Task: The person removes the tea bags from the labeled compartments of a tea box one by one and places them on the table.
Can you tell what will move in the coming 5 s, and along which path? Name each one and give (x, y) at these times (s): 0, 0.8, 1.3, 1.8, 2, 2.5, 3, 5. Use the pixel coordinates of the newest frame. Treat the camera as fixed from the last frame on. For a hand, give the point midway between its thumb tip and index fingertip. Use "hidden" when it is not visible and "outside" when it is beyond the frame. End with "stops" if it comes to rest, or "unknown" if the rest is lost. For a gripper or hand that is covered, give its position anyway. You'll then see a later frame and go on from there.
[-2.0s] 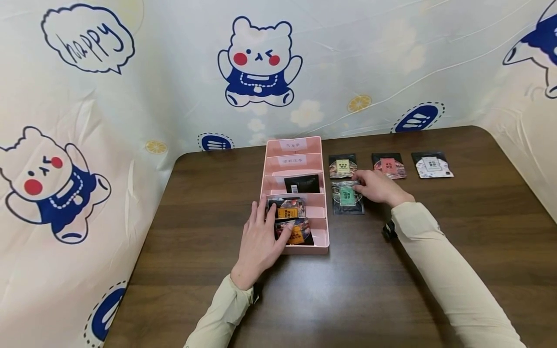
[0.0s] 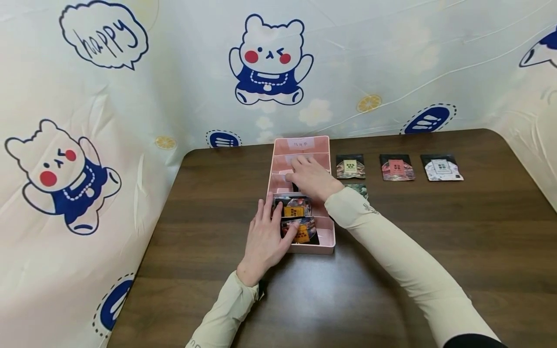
pale-yellow-label tea bag: (296, 188) (300, 185) (304, 184) (303, 184) (304, 182) (325, 183) (333, 183) (400, 181)
right hand: (283, 181) (288, 174) (296, 179) (293, 182) (296, 176) (324, 176) (333, 176) (404, 183)

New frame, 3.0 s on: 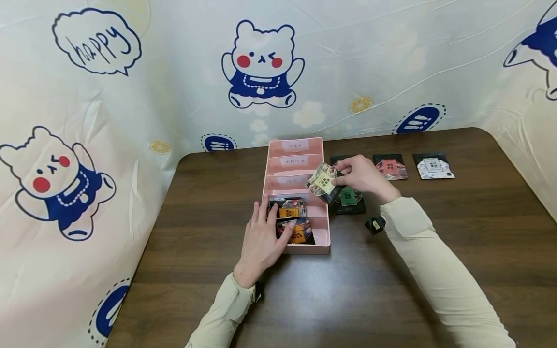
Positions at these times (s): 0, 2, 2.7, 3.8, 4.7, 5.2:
pale-yellow-label tea bag: (326, 183) (392, 179) (400, 195) (402, 199) (396, 201) (397, 201)
right hand: (326, 176) (396, 182) (404, 196) (408, 204) (406, 201) (348, 186)

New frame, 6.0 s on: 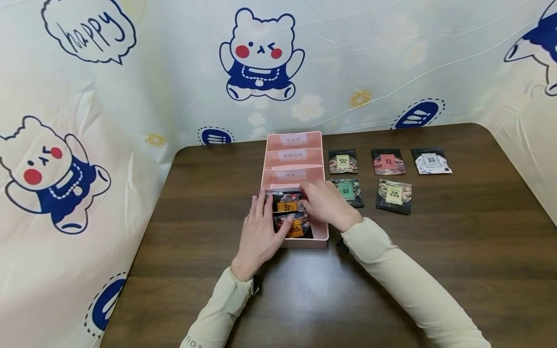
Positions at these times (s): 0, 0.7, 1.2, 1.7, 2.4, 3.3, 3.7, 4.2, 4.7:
orange-label tea bag: (287, 204) (285, 204) (282, 207) (282, 208) (289, 203) (296, 192) (297, 187) (312, 168) (352, 167)
right hand: (293, 199) (284, 201) (279, 206) (280, 206) (289, 199) (297, 186) (299, 181) (319, 168) (360, 166)

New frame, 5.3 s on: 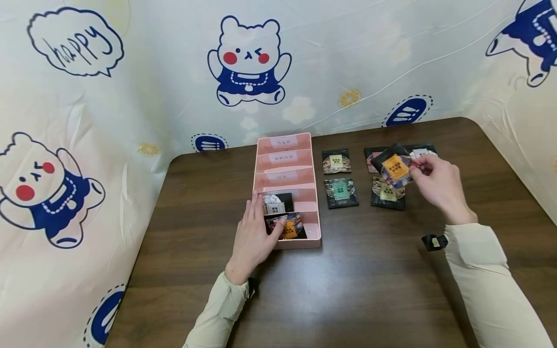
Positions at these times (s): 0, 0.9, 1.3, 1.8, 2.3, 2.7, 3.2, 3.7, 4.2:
orange-label tea bag: (395, 167) (437, 182) (437, 186) (439, 189) (435, 194) stops
right hand: (406, 166) (448, 183) (448, 188) (451, 191) (448, 192) (404, 177) (302, 187) (278, 199) (275, 200)

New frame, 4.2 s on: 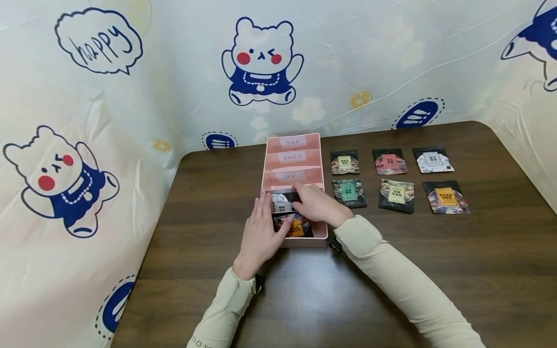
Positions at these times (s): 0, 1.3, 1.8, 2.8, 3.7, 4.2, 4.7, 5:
white-label tea bag: (284, 202) (281, 205) (287, 203) (304, 179) (343, 175) (357, 186) (362, 204) (358, 215)
right hand: (283, 198) (279, 203) (291, 198) (310, 174) (353, 177) (367, 188) (372, 207) (369, 218)

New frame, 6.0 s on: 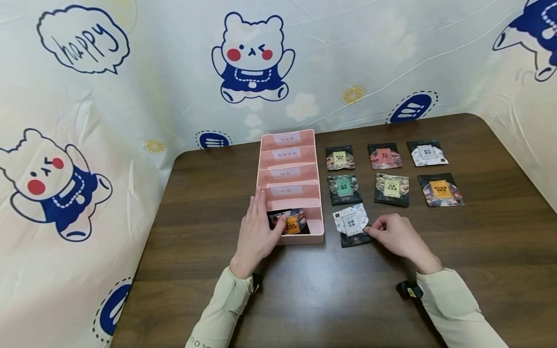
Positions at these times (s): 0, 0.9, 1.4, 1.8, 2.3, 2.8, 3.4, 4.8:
right hand: (362, 232) (359, 225) (322, 212) (291, 213) (272, 218) (272, 218) (284, 223) (289, 220)

